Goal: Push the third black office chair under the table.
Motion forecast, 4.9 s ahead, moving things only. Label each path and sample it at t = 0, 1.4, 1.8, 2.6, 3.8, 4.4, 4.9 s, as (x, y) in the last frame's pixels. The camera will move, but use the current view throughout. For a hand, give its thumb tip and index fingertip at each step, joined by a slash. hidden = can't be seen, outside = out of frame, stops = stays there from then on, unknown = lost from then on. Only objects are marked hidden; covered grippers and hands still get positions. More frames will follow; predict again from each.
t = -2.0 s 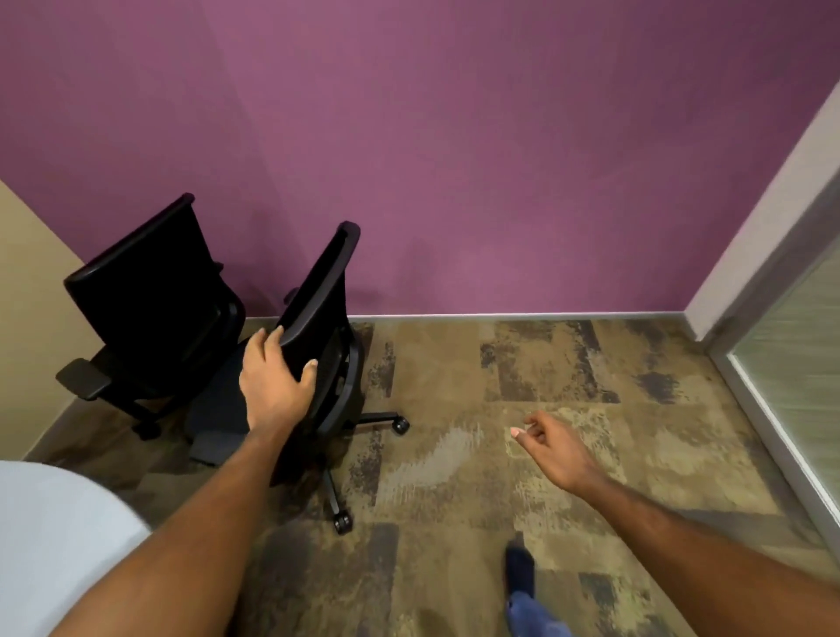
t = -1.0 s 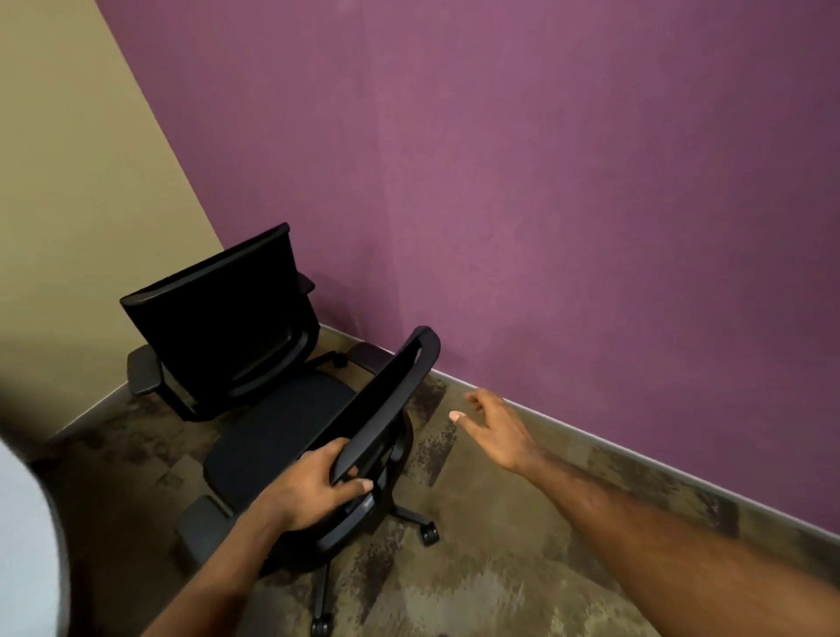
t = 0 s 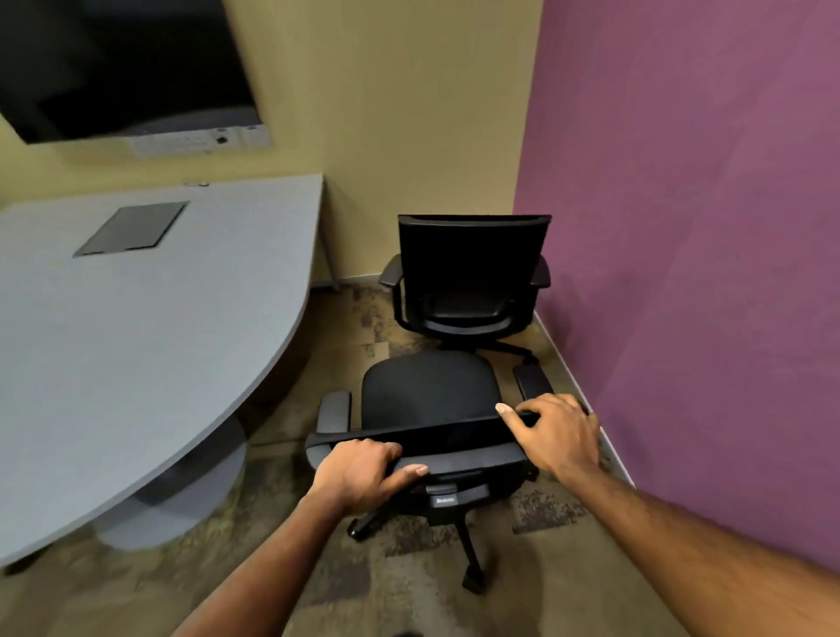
black office chair: (440, 440) (296, 440) (274, 427) (301, 397) (287, 388) stops
left hand: (425, 466)/(378, 473) (261, 465)/(233, 429) (236, 431)/(204, 411) (289, 385)/(242, 381) (255, 369)/(218, 371) (256, 356)/(219, 361) (267, 349)/(222, 353)
right hand: (501, 405)/(519, 413) (353, 351)/(368, 359) (315, 329)/(327, 340) (317, 287)/(330, 305) (297, 281)/(311, 295) (297, 282)/(308, 290) (320, 292)/(311, 280)

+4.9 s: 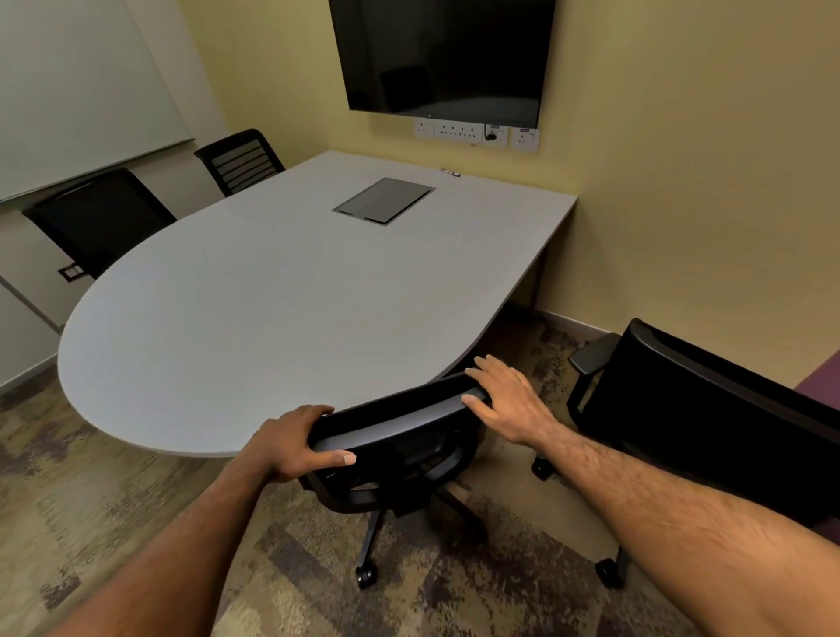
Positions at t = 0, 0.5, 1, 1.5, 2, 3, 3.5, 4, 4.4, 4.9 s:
black office chair: (396, 447) (454, 392) stops
black office chair: (702, 427) (702, 427) (705, 423) (705, 425) (715, 415) (675, 367) (639, 333) (623, 307) (612, 287) (593, 274)
left hand: (356, 453)/(333, 405) (493, 403)/(466, 369) (667, 359)/(645, 324) (738, 351)/(683, 354) (750, 360)/(701, 357) (724, 320)/(670, 313) (685, 284)/(638, 287) (676, 256)/(628, 268) (669, 231)/(620, 247) (640, 219)/(596, 237)
right hand: (466, 394)/(469, 365) (605, 427)/(617, 394) (805, 403)/(835, 394) outside outside (805, 328)/(805, 332) (754, 281)/(753, 287) (710, 245)/(710, 248) (681, 220)/(679, 222) (647, 200)/(644, 205)

